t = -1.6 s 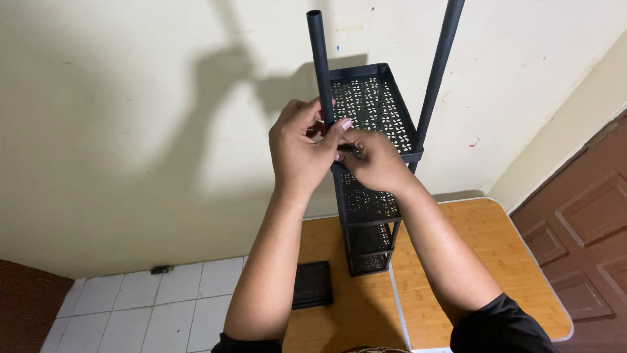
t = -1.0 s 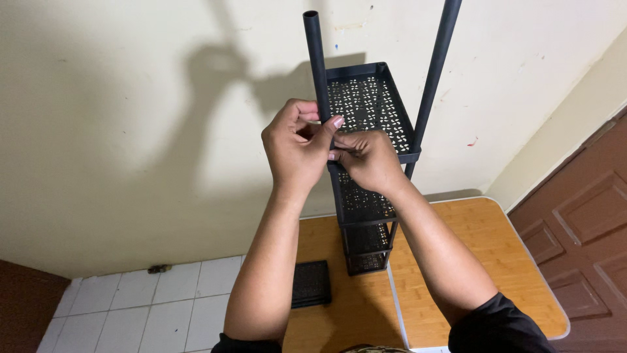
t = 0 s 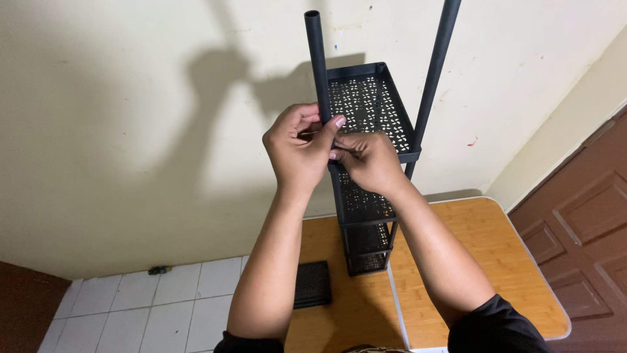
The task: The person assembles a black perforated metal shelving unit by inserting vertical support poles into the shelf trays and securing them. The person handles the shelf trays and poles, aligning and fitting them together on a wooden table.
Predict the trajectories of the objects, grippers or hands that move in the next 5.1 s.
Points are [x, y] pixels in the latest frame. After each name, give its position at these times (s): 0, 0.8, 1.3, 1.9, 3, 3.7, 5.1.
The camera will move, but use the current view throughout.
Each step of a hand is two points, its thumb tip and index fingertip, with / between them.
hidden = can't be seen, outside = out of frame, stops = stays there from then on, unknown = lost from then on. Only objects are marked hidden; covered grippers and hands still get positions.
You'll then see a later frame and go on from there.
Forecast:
left hand: [339, 118]/[325, 113] [338, 120]/[331, 100] [336, 119]/[333, 99] [336, 120]/[333, 101] [335, 115]/[322, 86] [344, 110]/[331, 93] [343, 112]/[332, 106]
right hand: [332, 155]/[326, 140] [330, 156]/[331, 144] [332, 152]/[333, 146] [331, 153]/[336, 147] [335, 149]/[336, 130] [335, 148]/[330, 136] [336, 149]/[332, 142]

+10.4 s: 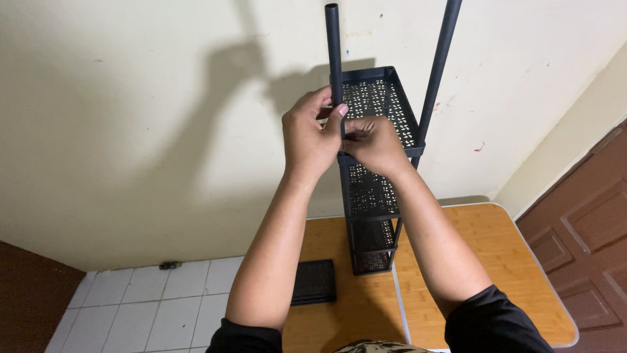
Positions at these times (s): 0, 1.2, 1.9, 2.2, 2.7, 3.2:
black support pole: [336, 78] [320, 68] [259, 150] [248, 164] [243, 189] [244, 211]
left hand: [343, 106]/[338, 86] [337, 105]/[323, 79] [217, 151]/[215, 146] [198, 175]/[187, 172] [191, 213]/[185, 213] [195, 246]/[189, 247]
right hand: [338, 144]/[334, 134] [342, 134]/[341, 121] [307, 153]/[295, 143] [288, 158]/[288, 143] [289, 172]/[298, 167] [295, 188]/[294, 184]

